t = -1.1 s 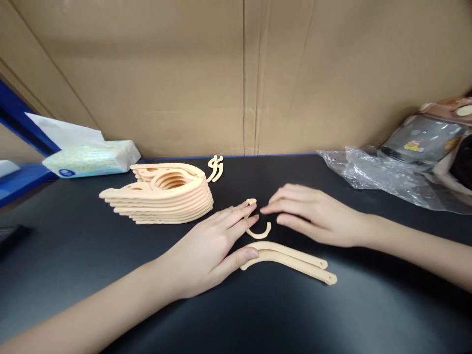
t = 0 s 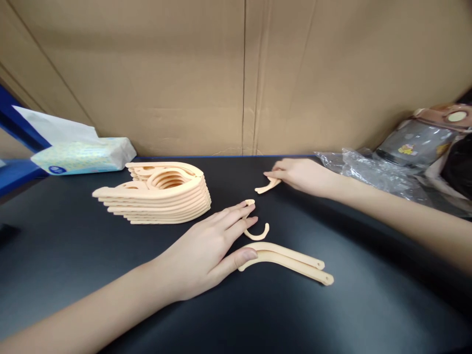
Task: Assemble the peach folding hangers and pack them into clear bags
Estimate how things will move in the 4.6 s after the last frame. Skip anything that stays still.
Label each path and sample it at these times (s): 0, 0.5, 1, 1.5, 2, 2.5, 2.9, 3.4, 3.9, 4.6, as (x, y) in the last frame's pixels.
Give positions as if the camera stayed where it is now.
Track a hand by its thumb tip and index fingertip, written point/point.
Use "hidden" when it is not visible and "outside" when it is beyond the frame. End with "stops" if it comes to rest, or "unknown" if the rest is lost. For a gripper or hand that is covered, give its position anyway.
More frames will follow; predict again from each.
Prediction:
long peach hanger arm: (285, 262) (285, 262) (294, 264) (294, 263) (295, 262) (289, 250) stops
long peach hanger arm: (280, 250) (280, 250) (286, 250) (286, 249) (287, 248) (285, 242) stops
short peach hanger end clip: (272, 184) (289, 224) (302, 217) (297, 216) (297, 214) (297, 214) (297, 214) (296, 213) stops
short peach hanger end clip: (270, 180) (288, 216) (299, 208) (296, 208) (295, 206) stops
left hand: (252, 251)/(260, 222) (264, 262)/(275, 231) (289, 258)/(285, 223) (283, 254)/(281, 222) (278, 253)/(279, 234) (274, 253)/(273, 243) (286, 267)/(286, 228) (288, 265)/(284, 228) (246, 224)/(253, 226) (245, 236)/(259, 236)
right hand: (281, 176)/(266, 175) (303, 210)/(289, 207) (313, 207)/(306, 207) (310, 204)/(299, 205) (313, 203)/(303, 198) (308, 260)/(310, 257) (318, 207)/(306, 198) (311, 204)/(300, 203) (315, 205)/(304, 205) (316, 200)/(309, 201)

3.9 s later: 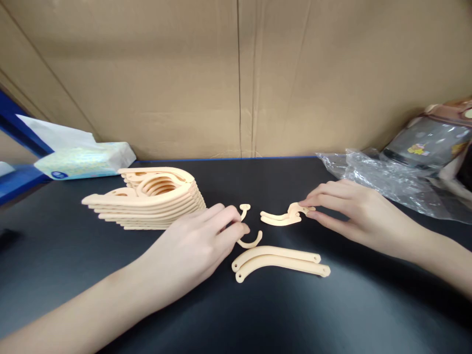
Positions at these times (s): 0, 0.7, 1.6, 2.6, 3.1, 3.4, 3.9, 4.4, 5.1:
peach hanger hook: (242, 243) (242, 239) (270, 291) (268, 232) (275, 219) (279, 208) (287, 200) (287, 206) (290, 185)
long peach hanger arm: (282, 263) (282, 263) (282, 263) (282, 263) (282, 263) (282, 263) (282, 263) (295, 287) (306, 245)
left hand: (235, 233)/(245, 234) (235, 246)/(251, 245) (262, 306)/(260, 300) (262, 271)/(254, 254) (257, 250)/(265, 232) (259, 256)/(263, 220) (262, 285)/(259, 274) (263, 272)/(260, 269) (270, 209)/(268, 215)
right hand: (312, 212)/(301, 211) (313, 207)/(306, 207) (297, 257)/(268, 246) (294, 247)/(273, 234) (289, 249)/(280, 253) (293, 235)/(285, 230) (295, 220)/(280, 211) (296, 216)/(278, 209) (296, 202)/(283, 194)

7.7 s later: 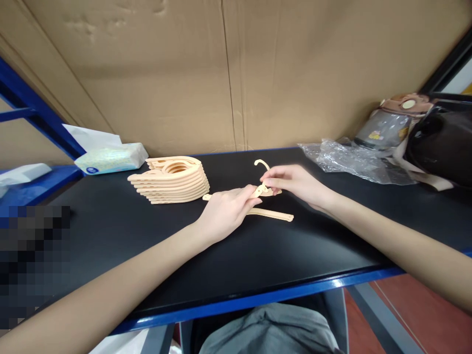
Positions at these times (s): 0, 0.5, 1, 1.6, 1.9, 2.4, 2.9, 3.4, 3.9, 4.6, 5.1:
peach hanger hook: (266, 165) (268, 163) (270, 161) (271, 164) (272, 164) (265, 171) (253, 171) (249, 173) (251, 174) (255, 175) (252, 182)
long peach hanger arm: (236, 197) (235, 198) (234, 198) (233, 201) (233, 201) (228, 202) (227, 209) (227, 213) (227, 215) (228, 219) (228, 220)
long peach hanger arm: (264, 212) (264, 212) (264, 212) (264, 212) (264, 212) (264, 212) (261, 211) (268, 205) (277, 218) (282, 220) (277, 211)
left hand: (258, 197)/(251, 203) (260, 198)/(250, 204) (257, 199)/(250, 202) (256, 202)/(249, 203) (255, 202)/(248, 204) (256, 200)/(252, 205) (248, 190)/(245, 202) (253, 197)/(252, 202) (251, 196)/(252, 199) (254, 199)/(258, 202) (256, 201)/(256, 205)
right hand: (263, 182)/(260, 183) (263, 182)/(263, 185) (264, 181)/(264, 186) (267, 185)/(264, 189) (267, 187)/(265, 191) (259, 194)/(260, 197) (256, 210)/(264, 207) (263, 202)/(260, 211) (255, 211)/(257, 214) (261, 216)/(271, 218) (261, 200)/(266, 206)

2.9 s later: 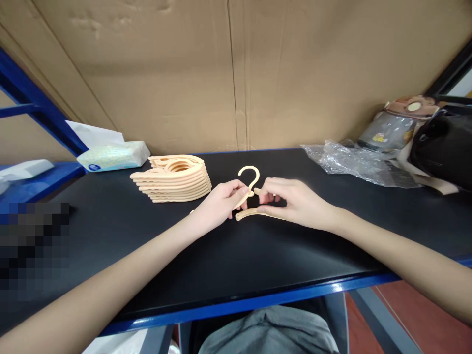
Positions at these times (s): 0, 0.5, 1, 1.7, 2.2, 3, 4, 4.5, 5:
peach hanger hook: (256, 171) (252, 173) (254, 174) (258, 175) (255, 182) (253, 182) (251, 179) (256, 179) (257, 181)
long peach hanger arm: (229, 209) (229, 213) (229, 215) (230, 219) (230, 221) (227, 228) stops
long peach hanger arm: (263, 211) (271, 206) (279, 219) (284, 222) (278, 214) (280, 210) (280, 206) (280, 203) (280, 201)
left hand: (251, 190)/(248, 202) (256, 197)/(254, 203) (254, 196)/(255, 199) (257, 200)/(260, 203) (259, 201)/(259, 205) (258, 201)/(258, 204) (256, 199)/(256, 201) (259, 201)/(264, 200) (261, 201)/(264, 203)
right hand: (259, 210)/(267, 208) (265, 203)/(263, 211) (257, 211)/(259, 214) (264, 217)/(273, 219) (264, 201)/(269, 206) (270, 213)/(278, 211) (266, 212)/(274, 211) (264, 208)/(261, 207) (263, 207)/(260, 204)

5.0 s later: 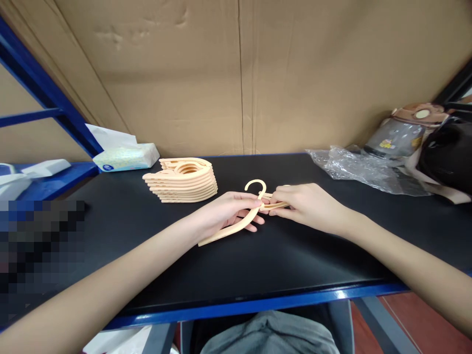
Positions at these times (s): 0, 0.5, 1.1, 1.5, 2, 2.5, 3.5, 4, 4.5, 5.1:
long peach hanger arm: (235, 228) (232, 231) (234, 230) (237, 228) (238, 227) (238, 227) (240, 225) (244, 224) stops
long peach hanger arm: (285, 205) (283, 207) (284, 210) (286, 212) (286, 214) (286, 212) (286, 211) (285, 207) (282, 194) (276, 190)
left hand: (266, 203)/(269, 205) (267, 209)/(271, 212) (269, 209)/(272, 212) (267, 212)/(272, 212) (267, 209)/(272, 207) (267, 203)/(272, 207) (266, 206)/(271, 217) (267, 207)/(262, 221) (272, 206)/(260, 220) (275, 208)/(258, 226)
right hand: (268, 210)/(265, 206) (268, 213)/(270, 213) (271, 216)/(267, 219) (271, 220)/(266, 219) (271, 220)/(274, 225) (268, 217)/(281, 222) (268, 217)/(295, 222) (269, 215)/(289, 217) (270, 204)/(276, 192) (271, 198)/(270, 199)

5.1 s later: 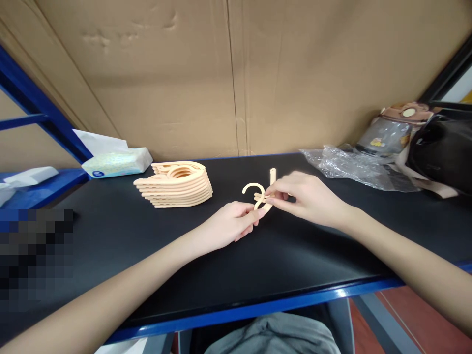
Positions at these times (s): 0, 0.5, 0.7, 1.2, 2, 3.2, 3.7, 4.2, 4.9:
peach hanger hook: (260, 188) (261, 188) (261, 188) (264, 196) (280, 208) stops
long peach hanger arm: (240, 228) (249, 228) (250, 230) (260, 233) (288, 229) stops
long peach hanger arm: (271, 192) (266, 187) (264, 187) (265, 193) (283, 204) stops
short peach hanger end clip: (276, 199) (276, 199) (276, 199) (276, 199) (276, 199) (278, 198) (278, 199) (271, 200) (259, 203)
left hand: (272, 210)/(255, 228) (271, 212)/(254, 230) (271, 213)/(255, 232) (273, 247)/(262, 242) (260, 233)/(260, 232) (260, 208)/(262, 203) (259, 208)/(261, 205) (254, 208)/(258, 207) (261, 208)/(259, 206)
right hand: (267, 200)/(266, 201) (266, 204)/(264, 204) (266, 206)/(261, 204) (270, 203)/(272, 207) (291, 204)/(284, 206) (299, 192)/(302, 194) (292, 196)/(296, 199) (290, 198)/(292, 200) (272, 202)/(275, 203)

